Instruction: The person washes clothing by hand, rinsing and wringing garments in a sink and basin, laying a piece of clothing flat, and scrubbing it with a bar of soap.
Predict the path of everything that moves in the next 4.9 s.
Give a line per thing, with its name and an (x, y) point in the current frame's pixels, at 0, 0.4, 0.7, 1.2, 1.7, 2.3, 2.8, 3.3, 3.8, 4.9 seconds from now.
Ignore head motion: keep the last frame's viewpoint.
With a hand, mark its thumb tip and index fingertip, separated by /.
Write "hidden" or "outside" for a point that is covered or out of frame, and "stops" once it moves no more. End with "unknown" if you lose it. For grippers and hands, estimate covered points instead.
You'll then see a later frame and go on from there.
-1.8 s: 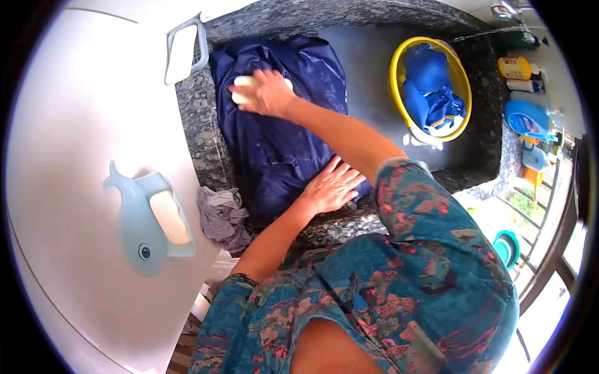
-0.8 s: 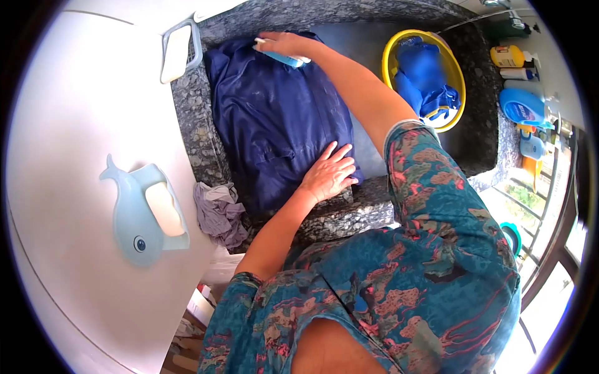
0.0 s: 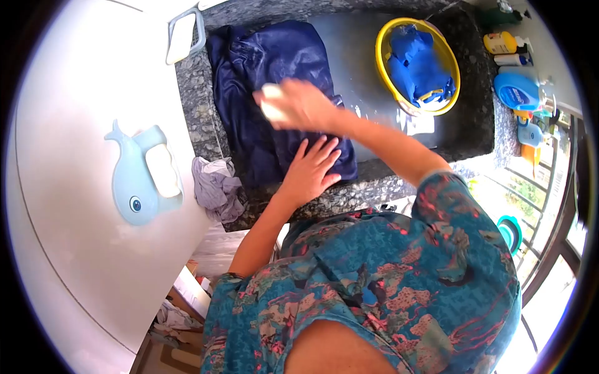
navy blue garment: (276, 98) (276, 98) (276, 98) (276, 98) (276, 98) (269, 98) (265, 89) stops
white scrub brush with blue bristles: (288, 103) (287, 50) (280, 71) (280, 47) (275, 41) (263, 31) (300, 105) (295, 83) (283, 72) (303, 24)
left hand: (334, 173)/(336, 150) (337, 176)/(340, 150) (337, 175)/(341, 150) (337, 172)/(343, 149) (337, 175)/(343, 148) (309, 172)/(307, 162) (307, 153)/(279, 126) (309, 166)/(295, 133) (309, 163)/(296, 131) (313, 152)/(307, 146)
right hand: (278, 126)/(261, 102) (265, 65)/(264, 52) (267, 86)/(256, 76) (266, 64)/(259, 50) (259, 55)/(252, 42) (242, 29)/(262, 15) (286, 119)/(271, 103) (282, 92)/(268, 78) (268, 81)/(256, 70) (289, 16)/(297, 18)

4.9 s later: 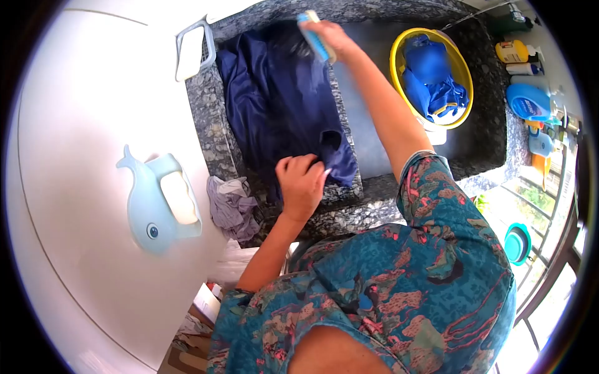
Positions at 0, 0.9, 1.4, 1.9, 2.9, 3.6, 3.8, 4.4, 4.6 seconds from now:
navy blue garment: (281, 108) (286, 110) (293, 117) (292, 111) stops
white scrub brush with blue bristles: (316, 37) (319, 125) (309, 68) (325, 145) (294, 51) (314, 131) (296, 75) (266, 72) (290, 63)
left hand: (329, 173)/(323, 167) (348, 200)/(355, 190) (349, 189)/(346, 171) (348, 197)/(349, 177) (342, 194)/(343, 176) (346, 196)/(351, 176) (345, 195)/(349, 169) (345, 191)/(348, 167) (311, 181)/(301, 170)
right hand: (302, 29)/(310, 30) (307, 132)/(288, 121) (284, 54)/(299, 48) (316, 150)/(300, 137) (273, 40)/(278, 44) (309, 145)/(290, 128) (287, 91)/(272, 78) (250, 88)/(241, 70) (272, 62)/(286, 33)

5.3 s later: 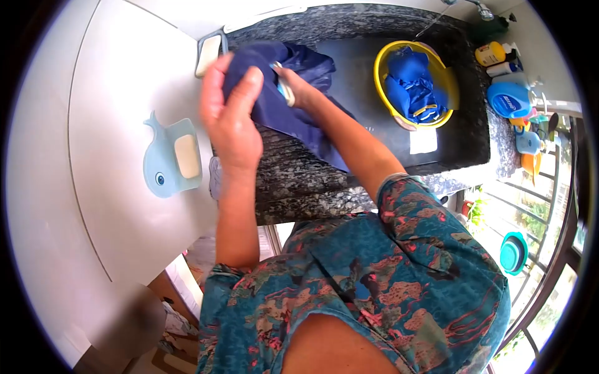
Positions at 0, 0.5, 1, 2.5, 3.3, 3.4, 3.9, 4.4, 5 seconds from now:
navy blue garment: (285, 93) (281, 114) (284, 120) (286, 111) (286, 111) (286, 111) (292, 115) (283, 108) (278, 103)
white scrub brush with blue bristles: (284, 85) (348, 127) (283, 90) (314, 79) (298, 92) (295, 71) (312, 75) (283, 70) (303, 73)
left hand: (252, 72)/(244, 55) (328, 179)/(330, 168) (307, 154)/(277, 133) (312, 168)/(282, 143) (314, 169)/(285, 142) (314, 167)/(286, 141) (284, 122)/(274, 124) (294, 137)/(282, 118) (312, 156)/(281, 131)
right hand: (267, 64)/(262, 75) (329, 115)/(328, 114) (266, 86)/(272, 72) (294, 83)/(294, 71) (283, 104)/(275, 88) (280, 81)/(277, 68) (291, 64)/(305, 58) (268, 71)/(270, 49) (288, 86)/(285, 72)

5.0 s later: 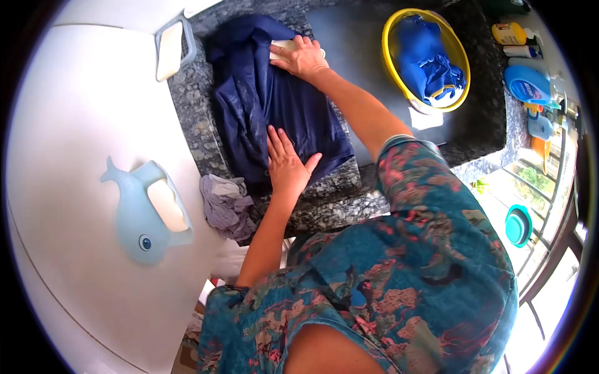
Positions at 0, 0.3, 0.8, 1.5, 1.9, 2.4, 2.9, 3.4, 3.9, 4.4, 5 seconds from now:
navy blue garment: (273, 103) (273, 103) (273, 103) (272, 102) (276, 102) (280, 115) (280, 116) (279, 115) (277, 108) stops
white scrub brush with blue bristles: (296, 52) (316, 129) (312, 109) (301, 69) (309, 44) (345, 61) (350, 88) (342, 77) (319, 97) (315, 114) (311, 81)
left hand: (318, 155)/(277, 129) (319, 154)/(279, 129) (318, 153)/(279, 129) (319, 152)/(281, 128) (334, 153)/(331, 144) (322, 181)/(318, 178) (299, 104)/(291, 87) (344, 146)/(341, 124) (333, 154)/(304, 128) stops
right hand: (278, 70)/(272, 53) (303, 134)/(286, 114) (299, 121)/(281, 105) (283, 69)/(274, 52) (288, 37)/(297, 39) (327, 59)/(329, 58) (338, 71)/(333, 83) (326, 80)/(331, 57) (304, 117)/(293, 93) (300, 121)/(284, 102) (294, 92)/(281, 73)

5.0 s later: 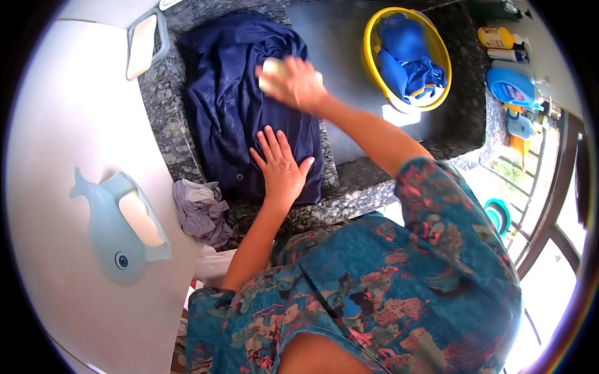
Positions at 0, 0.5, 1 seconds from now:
white scrub brush with blue bristles: (288, 79) (307, 59) (320, 66)
left hand: (310, 159)/(278, 132) (317, 152)/(294, 139) (305, 151)/(305, 148)
right hand: (271, 90)/(258, 70) (284, 36)/(286, 50) (306, 48)/(305, 52)

